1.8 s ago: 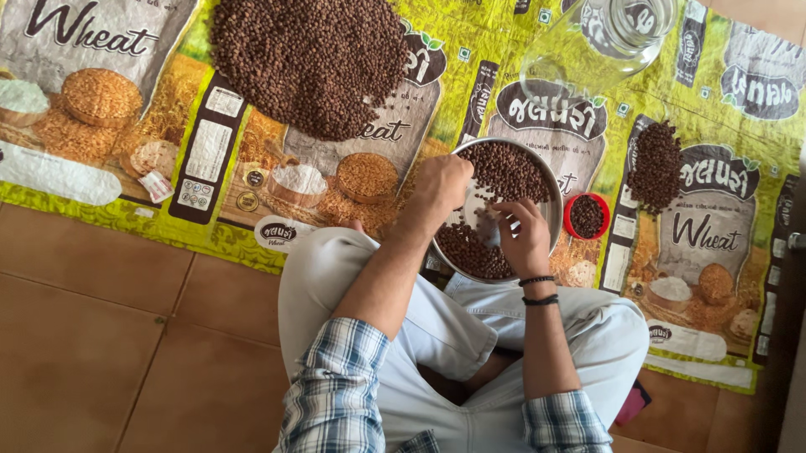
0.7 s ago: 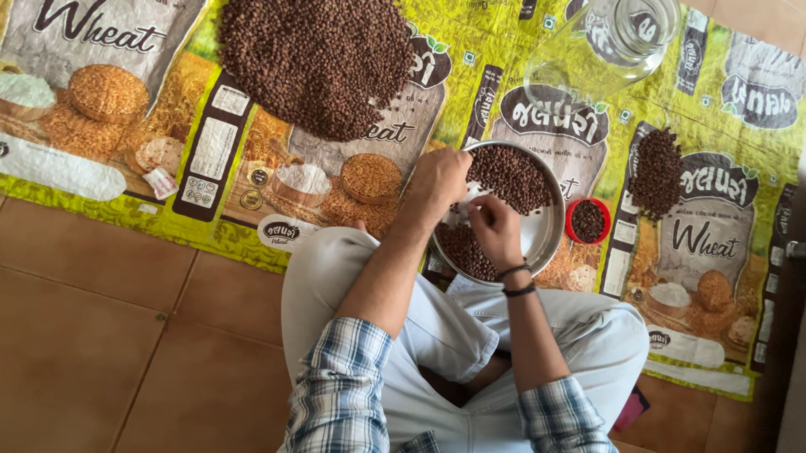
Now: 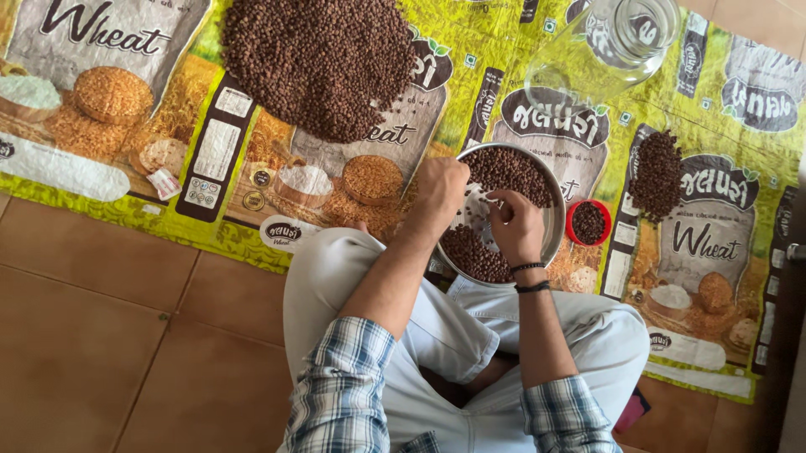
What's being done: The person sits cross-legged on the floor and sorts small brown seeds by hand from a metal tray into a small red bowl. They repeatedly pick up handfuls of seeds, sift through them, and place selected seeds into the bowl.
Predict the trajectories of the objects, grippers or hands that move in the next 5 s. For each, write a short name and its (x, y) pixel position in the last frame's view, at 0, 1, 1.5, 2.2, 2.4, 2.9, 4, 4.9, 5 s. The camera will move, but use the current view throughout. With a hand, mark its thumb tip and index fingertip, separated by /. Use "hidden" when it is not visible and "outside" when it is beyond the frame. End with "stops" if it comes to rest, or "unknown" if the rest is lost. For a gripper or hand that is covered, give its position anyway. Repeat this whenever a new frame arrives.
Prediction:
handful of small brown seeds: hidden (463, 141) (486, 159) (484, 169) (483, 173) (481, 181) hidden hidden hidden
left hand: (452, 175)/(444, 179) (462, 112)/(467, 124) (504, 149)/(492, 164) (490, 144)/(485, 169) (497, 144)/(489, 190) (485, 124)/(484, 178) (492, 176)/(482, 174) (501, 173)/(490, 172) (504, 169)/(491, 174)
right hand: (494, 208)/(490, 197) (522, 204)/(521, 199) (497, 195)/(491, 187) (488, 206)/(491, 203) (515, 202)/(515, 199) (497, 162)/(491, 148) (508, 215)/(506, 210) (493, 212)/(492, 207) (495, 210)/(495, 208)

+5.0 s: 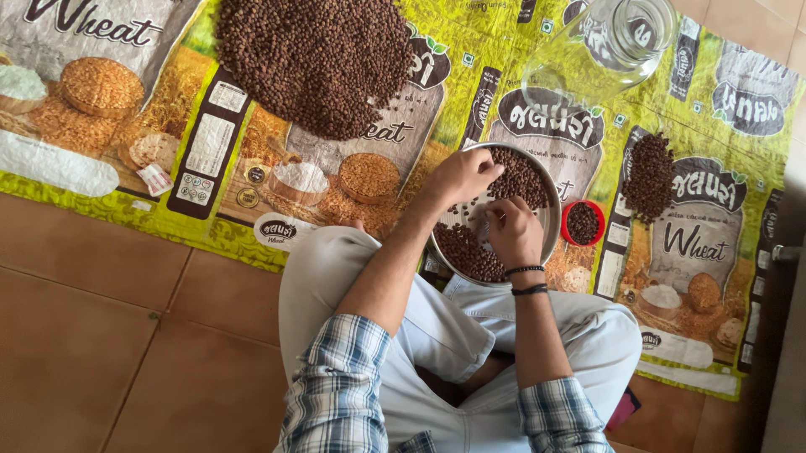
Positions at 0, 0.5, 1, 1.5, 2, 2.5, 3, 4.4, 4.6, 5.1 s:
left hand: (501, 171)/(488, 175) (493, 180)/(479, 177) (499, 159)/(477, 199) (488, 133)/(479, 158) (496, 153)/(474, 189) (482, 128)/(477, 156) (491, 133)/(478, 161) (494, 134)/(478, 163) (493, 137)/(477, 164) (493, 141)/(475, 166)
right hand: (492, 211)/(492, 209) (498, 214)/(493, 209) (493, 201)/(494, 188) (449, 208)/(453, 205) (493, 183)/(498, 177) (494, 213)/(496, 200) (492, 214)/(494, 192) (471, 225)/(452, 209) (470, 223)/(458, 199) (464, 227)/(451, 200)

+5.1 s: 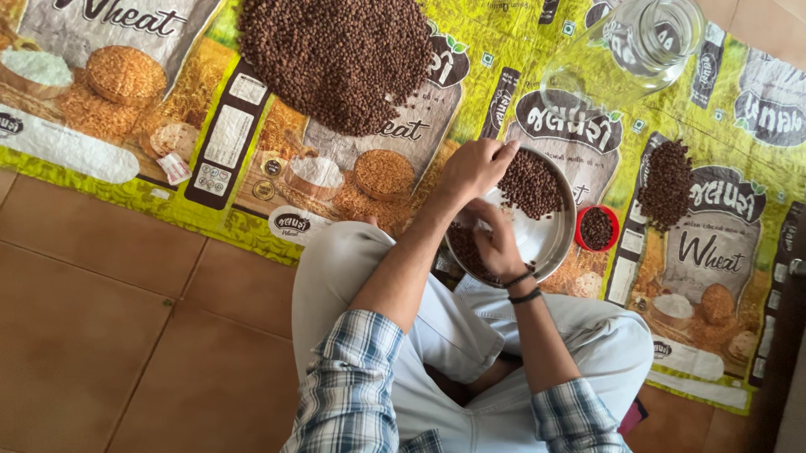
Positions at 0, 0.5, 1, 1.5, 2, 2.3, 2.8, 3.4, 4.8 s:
left hand: (515, 144)/(496, 169) (513, 150)/(499, 171) (520, 166)/(495, 187) (574, 246)/(549, 249) (579, 277)/(562, 273) (574, 282)/(560, 275) (560, 230)/(549, 233) (520, 175)/(514, 180) (473, 208)/(487, 200)
right hand: (482, 231)/(470, 202) (506, 237)/(495, 206) (507, 246)/(495, 218) (539, 233)/(514, 220) (547, 253)/(516, 234) (530, 253)/(515, 244) (618, 249)/(602, 244) (639, 237)/(620, 226) (537, 232)/(538, 222)

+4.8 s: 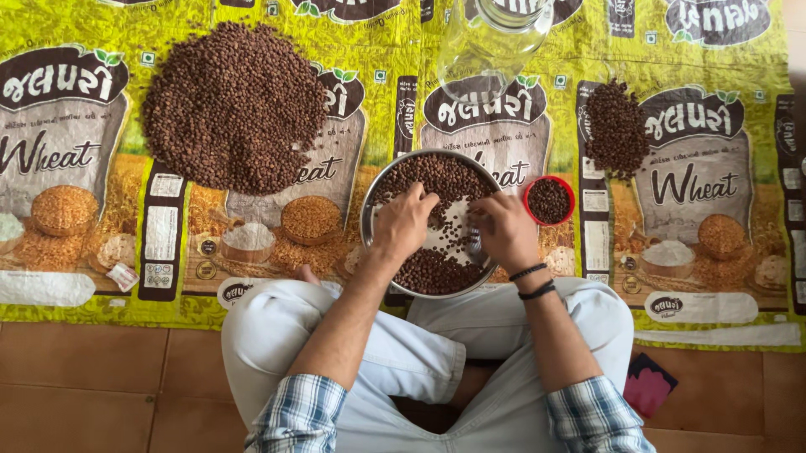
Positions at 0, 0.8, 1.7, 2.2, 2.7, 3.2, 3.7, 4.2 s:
left hand: (420, 210)/(431, 197) (414, 208)/(419, 196) (410, 184)/(414, 191) (430, 211)/(430, 215) (432, 212)/(432, 217) (430, 215)/(432, 208) (430, 216)/(433, 208) (430, 188)/(429, 202)
right hand: (479, 215)/(475, 206) (448, 229)/(448, 225) (451, 219)/(448, 216) (457, 221)/(456, 219) (522, 197)/(521, 196) (463, 233)/(461, 229) (455, 235)/(454, 229) (484, 225)/(479, 227)

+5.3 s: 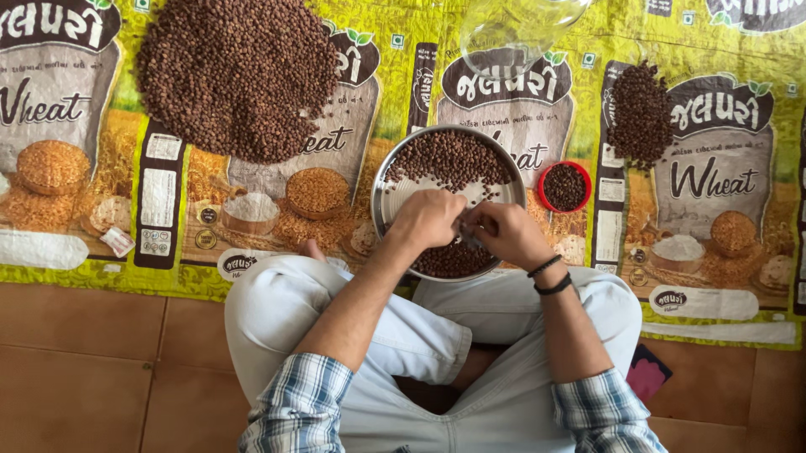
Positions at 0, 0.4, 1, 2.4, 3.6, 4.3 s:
left hand: (448, 218)/(449, 215) (438, 166)/(434, 177) (456, 212)/(458, 207) (457, 178)/(459, 190) (462, 171)/(464, 186) (477, 185)/(490, 231)
right hand: (474, 229)/(472, 221) (462, 231)/(460, 225) (494, 233)/(495, 226) (555, 197)/(552, 200) (494, 193)/(494, 188) (509, 206)/(498, 197)

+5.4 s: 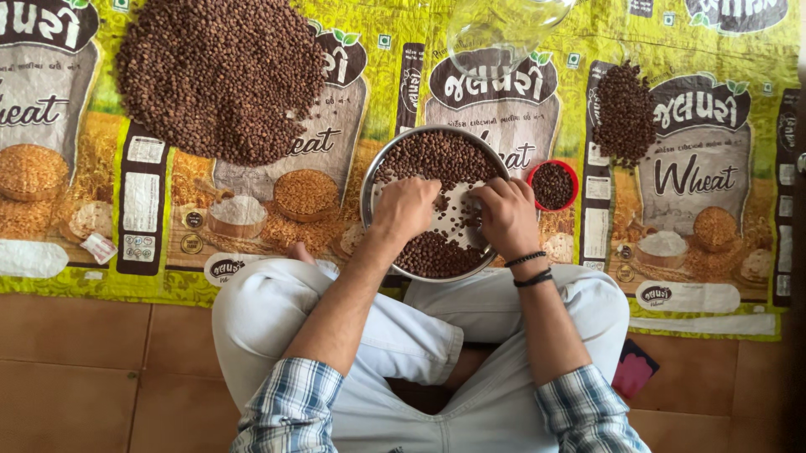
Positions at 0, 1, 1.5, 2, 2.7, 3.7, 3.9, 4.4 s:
left hand: (420, 193)/(423, 198) (423, 190)/(428, 184) (431, 205)/(439, 200) (436, 217)/(442, 214) (429, 211)/(435, 208) (426, 213)/(435, 212) (430, 213)/(435, 207) (420, 176)/(420, 180)
right hand: (484, 200)/(474, 195) (483, 222)/(463, 205) (489, 221)/(463, 217) (483, 229)/(467, 227) (467, 218)/(455, 211) (484, 222)/(466, 215) (481, 230)/(467, 225) (493, 197)/(482, 185)

